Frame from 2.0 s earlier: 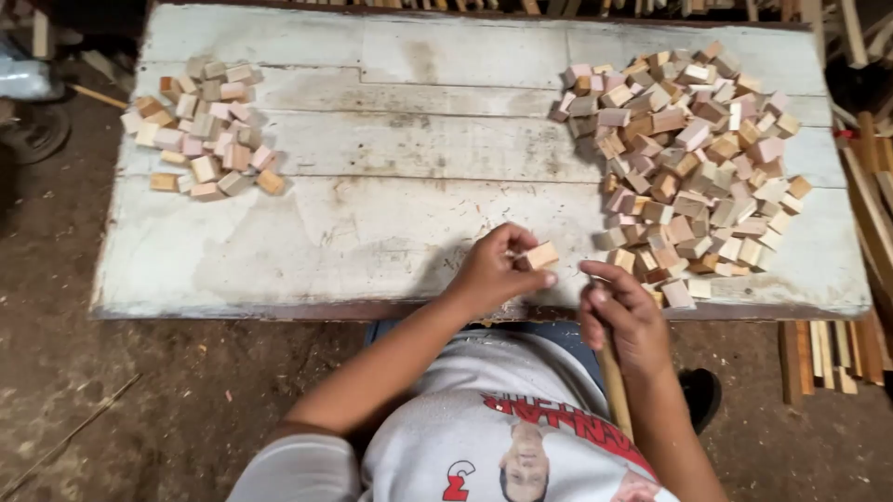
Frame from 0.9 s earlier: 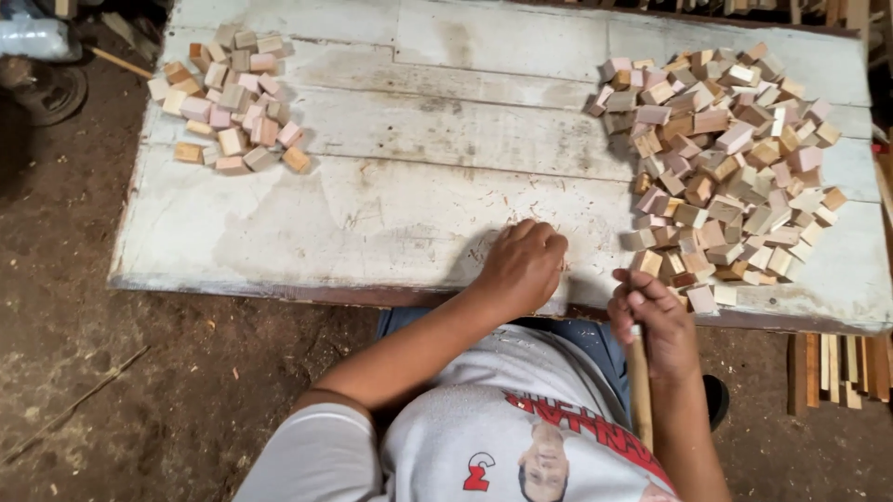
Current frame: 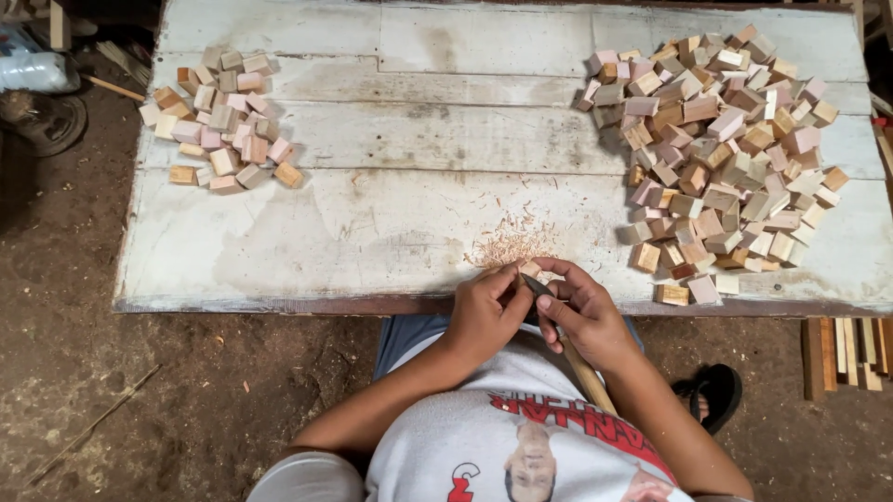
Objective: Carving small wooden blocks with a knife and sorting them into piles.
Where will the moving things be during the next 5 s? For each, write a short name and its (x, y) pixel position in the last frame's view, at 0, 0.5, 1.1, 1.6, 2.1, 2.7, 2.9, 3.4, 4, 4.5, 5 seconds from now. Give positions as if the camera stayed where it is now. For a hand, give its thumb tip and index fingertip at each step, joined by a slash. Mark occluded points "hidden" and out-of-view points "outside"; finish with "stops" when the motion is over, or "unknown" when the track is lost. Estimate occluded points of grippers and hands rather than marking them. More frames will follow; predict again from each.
carving knife with long wooden handle: (583, 371) (582, 368) (576, 360) (570, 351) (557, 346) (563, 348) stops
small tan wooden block: (529, 269) (526, 265) (514, 260) (495, 251) (495, 259) (496, 263) (495, 262) (494, 264) (498, 254) (496, 261) (499, 263)
left hand: (529, 282)/(532, 271) (523, 279)/(523, 272) (517, 272)/(518, 276) (499, 260)/(502, 253) (501, 273)/(492, 256) (502, 277)/(495, 259) (504, 275)/(498, 257) (504, 279)/(494, 258) (497, 269)/(497, 249) (496, 282)/(491, 251) (500, 282)/(495, 254)
right hand: (540, 302)/(532, 266) (537, 296)/(530, 260) (532, 288)/(521, 258) (529, 275)/(514, 235) (516, 287)/(500, 253) (521, 292)/(506, 258) (519, 292)/(503, 262) (520, 289)/(505, 261) (524, 286)/(507, 254) (514, 292)/(504, 247) (516, 295)/(504, 258)

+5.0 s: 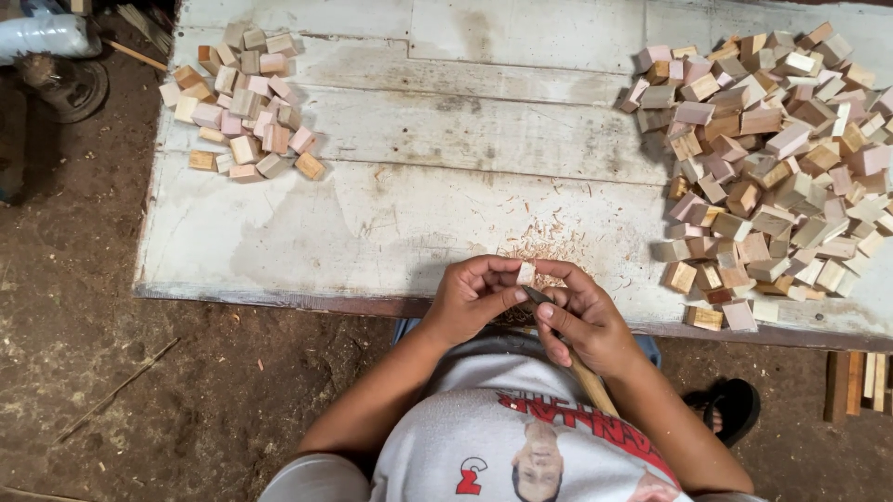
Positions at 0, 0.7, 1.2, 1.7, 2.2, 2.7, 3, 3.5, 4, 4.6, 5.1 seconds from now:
carving knife with long wooden handle: (586, 376) (588, 379) (593, 374) (588, 375) (621, 364) (583, 382) (579, 381) (597, 361) (585, 372) (586, 366) (574, 373)
small tan wooden block: (526, 273) (525, 276) (530, 282) (525, 282) (519, 301) (510, 284) (512, 287) (516, 310) (505, 288) (498, 274) (510, 269)
left hand: (525, 293)/(522, 263) (522, 296)/(521, 264) (529, 299)/(529, 269) (520, 300)/(523, 268) (510, 310)/(527, 286) (518, 302)/(511, 278) (516, 302)/(508, 283) (525, 330)/(525, 301) (515, 300)/(510, 274) (511, 284)/(499, 248) (513, 287)/(514, 253)
right hand: (542, 310)/(531, 270) (543, 313)/(532, 273) (552, 307)/(539, 271) (544, 307)/(530, 275) (596, 277)/(584, 247) (541, 316)/(523, 278) (535, 320)/(517, 285) (565, 283)/(551, 258) (547, 298)/(531, 269) (549, 295)/(532, 260) (528, 305)/(518, 262)

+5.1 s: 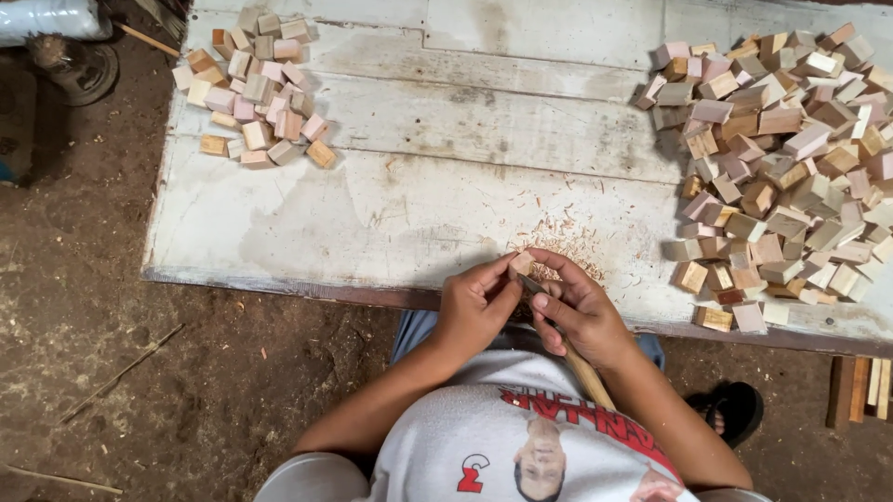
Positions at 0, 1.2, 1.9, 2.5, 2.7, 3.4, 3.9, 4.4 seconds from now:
small tan wooden block: (520, 264) (526, 268) (529, 266) (524, 269) (523, 270) (530, 274) (536, 277) (528, 276)
left hand: (523, 281)/(525, 248) (538, 282)/(536, 267) (538, 279)/(529, 269) (521, 278)/(530, 264) (525, 280)/(525, 265) (530, 286)/(528, 270) (543, 288)/(537, 268) (529, 278)/(532, 259)
right hand: (537, 301)/(528, 257) (558, 291)/(542, 260) (562, 287)/(548, 256) (550, 305)/(536, 266) (548, 306)/(535, 271) (555, 304)/(540, 268) (566, 296)/(549, 265) (568, 291)/(555, 265)

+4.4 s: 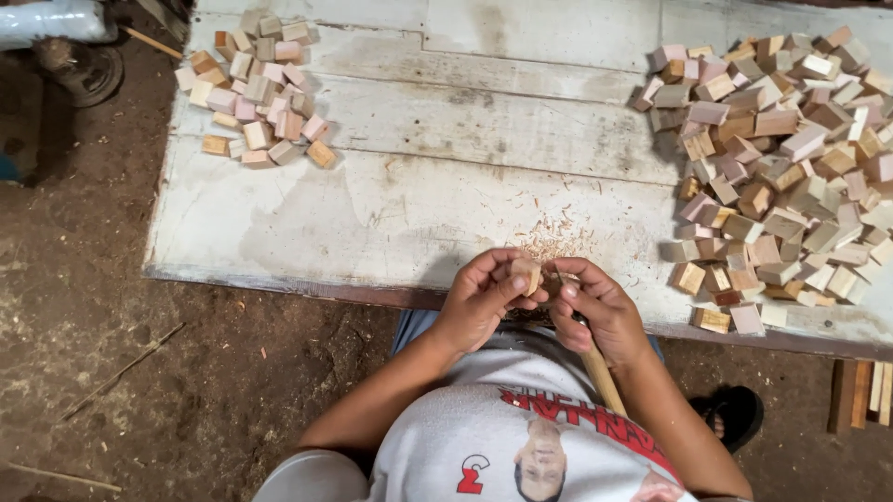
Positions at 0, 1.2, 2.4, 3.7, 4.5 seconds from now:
carving knife with long wooden handle: (594, 365) (585, 370) (615, 366) (593, 368) (592, 368)
left hand: (527, 277)/(530, 258) (515, 274)/(519, 255) (527, 292)/(529, 259) (523, 295)/(529, 272) (523, 283)/(526, 265)
right hand: (566, 290)/(553, 265) (548, 300)/(537, 274) (589, 285)/(581, 257) (559, 297)/(545, 261) (553, 291)/(538, 270)

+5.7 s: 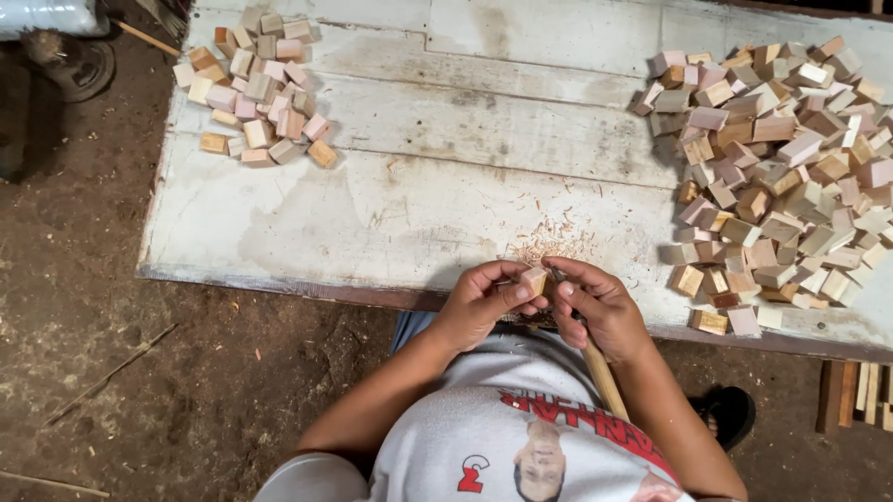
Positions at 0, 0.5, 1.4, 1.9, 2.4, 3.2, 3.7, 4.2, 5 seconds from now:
carving knife with long wooden handle: (597, 367) (596, 370) (586, 372) (587, 368) (574, 366) (436, 193) (520, 234) (705, 391) (676, 389)
small tan wooden block: (533, 282) (523, 269) (525, 275) (522, 283) (504, 277) hidden hidden (262, 122) (262, 122)
left hand: (533, 290)/(537, 273) (516, 273)/(524, 253) (517, 279)/(522, 258) (515, 282)/(524, 263) (502, 280)/(506, 259) (260, 122)/(249, 117) (359, 129)/(317, 94) (729, 151)/(731, 149) (634, 182)/(654, 138)
right hand: (564, 287)/(551, 261) (560, 299)/(544, 257) (546, 305)/(535, 271) (554, 298)/(540, 274) (533, 298)/(517, 261) (328, 97)/(333, 75) (431, 120)/(424, 94) (720, 301)/(707, 266) (680, 308)/(655, 277)

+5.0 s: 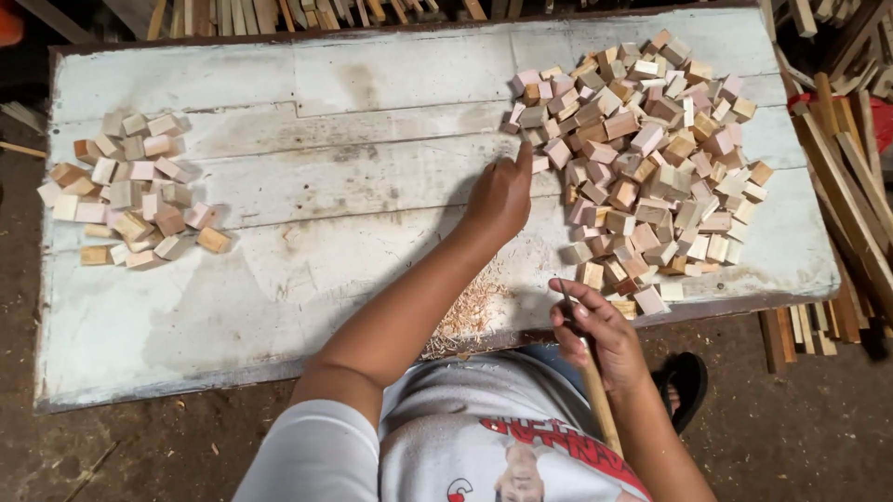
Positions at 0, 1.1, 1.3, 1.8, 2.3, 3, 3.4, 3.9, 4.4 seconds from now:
carving knife with long wooden handle: (593, 388) (530, 411) (527, 414) (524, 415) (527, 400) (522, 401) (520, 401) (515, 405) (527, 396)
small pale wooden block: hidden (469, 311) (463, 316) (461, 319) (457, 327) (449, 312) (449, 317) (451, 319) (454, 327)
left hand: (520, 196)/(524, 153) (467, 329)/(461, 300) (465, 333)/(457, 304) (463, 336)/(455, 306) (463, 335)/(457, 307) (455, 325)/(449, 302) (457, 331)/(452, 311) (457, 333)/(451, 310) (463, 339)/(459, 312)
right hand: (578, 310)/(555, 283) (483, 348)/(472, 304) (482, 354)/(467, 309) (478, 356)/(463, 313) (486, 335)/(470, 313) (479, 344)/(462, 307) (476, 344)/(458, 314) (471, 349)/(455, 314) (490, 330)/(475, 307)

